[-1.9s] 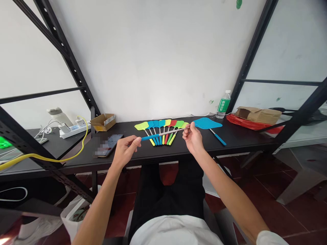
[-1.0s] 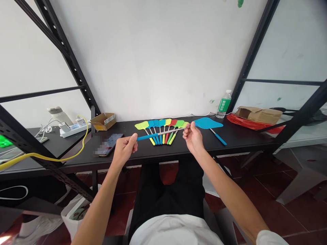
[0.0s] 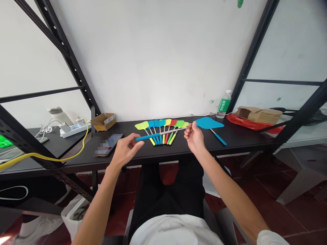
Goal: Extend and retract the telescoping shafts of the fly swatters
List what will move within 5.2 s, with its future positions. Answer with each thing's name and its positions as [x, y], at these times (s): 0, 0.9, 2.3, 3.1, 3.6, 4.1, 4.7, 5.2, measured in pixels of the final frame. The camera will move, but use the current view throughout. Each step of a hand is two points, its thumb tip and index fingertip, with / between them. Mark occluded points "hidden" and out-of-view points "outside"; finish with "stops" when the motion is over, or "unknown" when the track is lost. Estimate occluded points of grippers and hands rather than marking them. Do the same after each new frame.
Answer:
left hand: [142, 141]/[141, 144] [142, 141]/[141, 143] [140, 138]/[139, 145] [137, 137]/[137, 143] [133, 134]/[131, 149] [137, 137]/[137, 140] [132, 134]/[133, 145] [132, 134]/[131, 149]

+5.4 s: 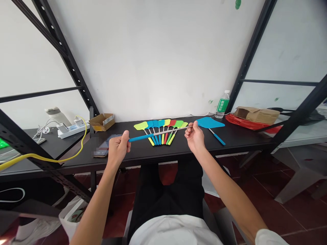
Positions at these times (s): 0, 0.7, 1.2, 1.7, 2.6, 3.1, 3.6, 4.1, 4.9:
blue telescoping fly swatter: [176, 129] [176, 128] [177, 128] [177, 128] [175, 131] [170, 135] [169, 138] [169, 139] [167, 138]
left hand: [129, 134]/[129, 148] [130, 133]/[127, 148] [131, 134]/[130, 147] [135, 136]/[134, 140] [143, 139]/[142, 140] [154, 144]/[153, 143] [159, 145]/[158, 145] [159, 147]/[156, 152] [154, 146]/[153, 146]
right hand: [198, 118]/[190, 126] [198, 118]/[190, 126] [198, 118]/[190, 126] [200, 118]/[192, 126] [194, 119]/[187, 127] [178, 127]/[171, 134] [170, 132]/[164, 140] [172, 131]/[166, 140] [172, 131]/[165, 137]

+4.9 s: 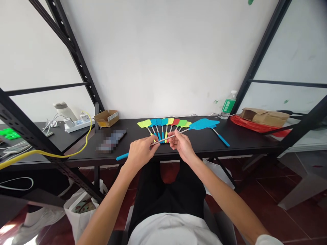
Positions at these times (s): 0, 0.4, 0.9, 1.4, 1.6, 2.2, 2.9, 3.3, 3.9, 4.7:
blue telescoping fly swatter: [171, 136] [172, 136] [181, 127] [181, 127] [180, 127] [180, 125] [180, 126] [179, 126] [179, 126] [178, 123]
left hand: [158, 144]/[156, 143] [158, 145]/[158, 143] [145, 137]/[143, 134] [136, 132]/[137, 135] [134, 131]/[134, 142] [137, 132]/[136, 129] [130, 128]/[128, 143] [136, 134]/[135, 133] [133, 130]/[130, 147] [128, 127]/[128, 139]
right hand: [177, 130]/[169, 135] [185, 125]/[179, 130] [205, 117]/[198, 123] [202, 117]/[197, 124] [205, 116]/[198, 124] [206, 116]/[200, 123] [207, 116]/[199, 123] [209, 116]/[201, 123] [209, 115]/[201, 122] [207, 114]/[201, 118]

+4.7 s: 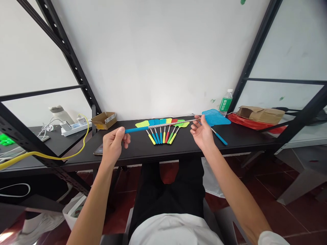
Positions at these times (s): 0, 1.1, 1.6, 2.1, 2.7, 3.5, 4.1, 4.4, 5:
left hand: [124, 129]/[125, 141] [125, 131]/[127, 143] [130, 133]/[131, 132] [128, 132]/[127, 144] [132, 133]/[131, 132] [128, 133]/[129, 140] [130, 132]/[131, 142] [135, 136]/[134, 141] [137, 137]/[136, 142]
right hand: [203, 114]/[197, 118] [193, 119]/[195, 121] [197, 119]/[197, 120] [197, 119]/[197, 120] [201, 116]/[201, 117] [201, 116]/[200, 117] [204, 115]/[203, 116] [202, 116]/[201, 117] [204, 115]/[204, 117]

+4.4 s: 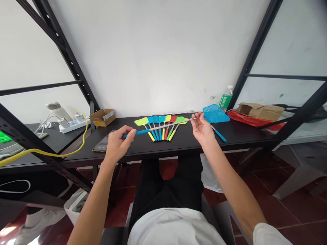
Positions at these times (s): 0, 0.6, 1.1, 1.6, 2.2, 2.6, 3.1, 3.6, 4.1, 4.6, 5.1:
left hand: [134, 132]/[133, 137] [136, 133]/[135, 139] [133, 130]/[127, 146] [134, 132]/[133, 139] [125, 126]/[120, 142] [135, 130]/[135, 136] [131, 128]/[128, 146] [135, 131]/[134, 134] [138, 135]/[135, 135] [129, 129]/[125, 147] [134, 133]/[134, 130]
right hand: [201, 112]/[200, 113] [204, 112]/[204, 113] [204, 112]/[204, 113] [206, 112]/[206, 113] [207, 110]/[207, 111] [210, 110]/[209, 111] [206, 111]/[206, 113] [212, 111]/[210, 112] [210, 112]/[210, 113] [211, 109]/[210, 112] [213, 110]/[212, 112]

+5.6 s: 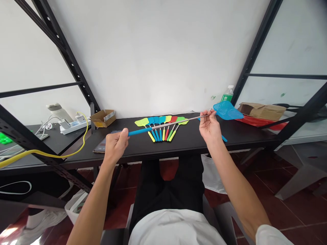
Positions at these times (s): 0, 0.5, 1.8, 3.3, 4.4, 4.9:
left hand: [127, 130]/[124, 147] [134, 132]/[133, 128] [128, 128]/[129, 138] [128, 130]/[120, 148] [134, 133]/[132, 131] [133, 134]/[130, 133]
right hand: [213, 109]/[213, 111] [207, 113]/[199, 114] [214, 110]/[208, 119] [214, 109]/[210, 119] [209, 111]/[204, 117] [209, 112]/[204, 116]

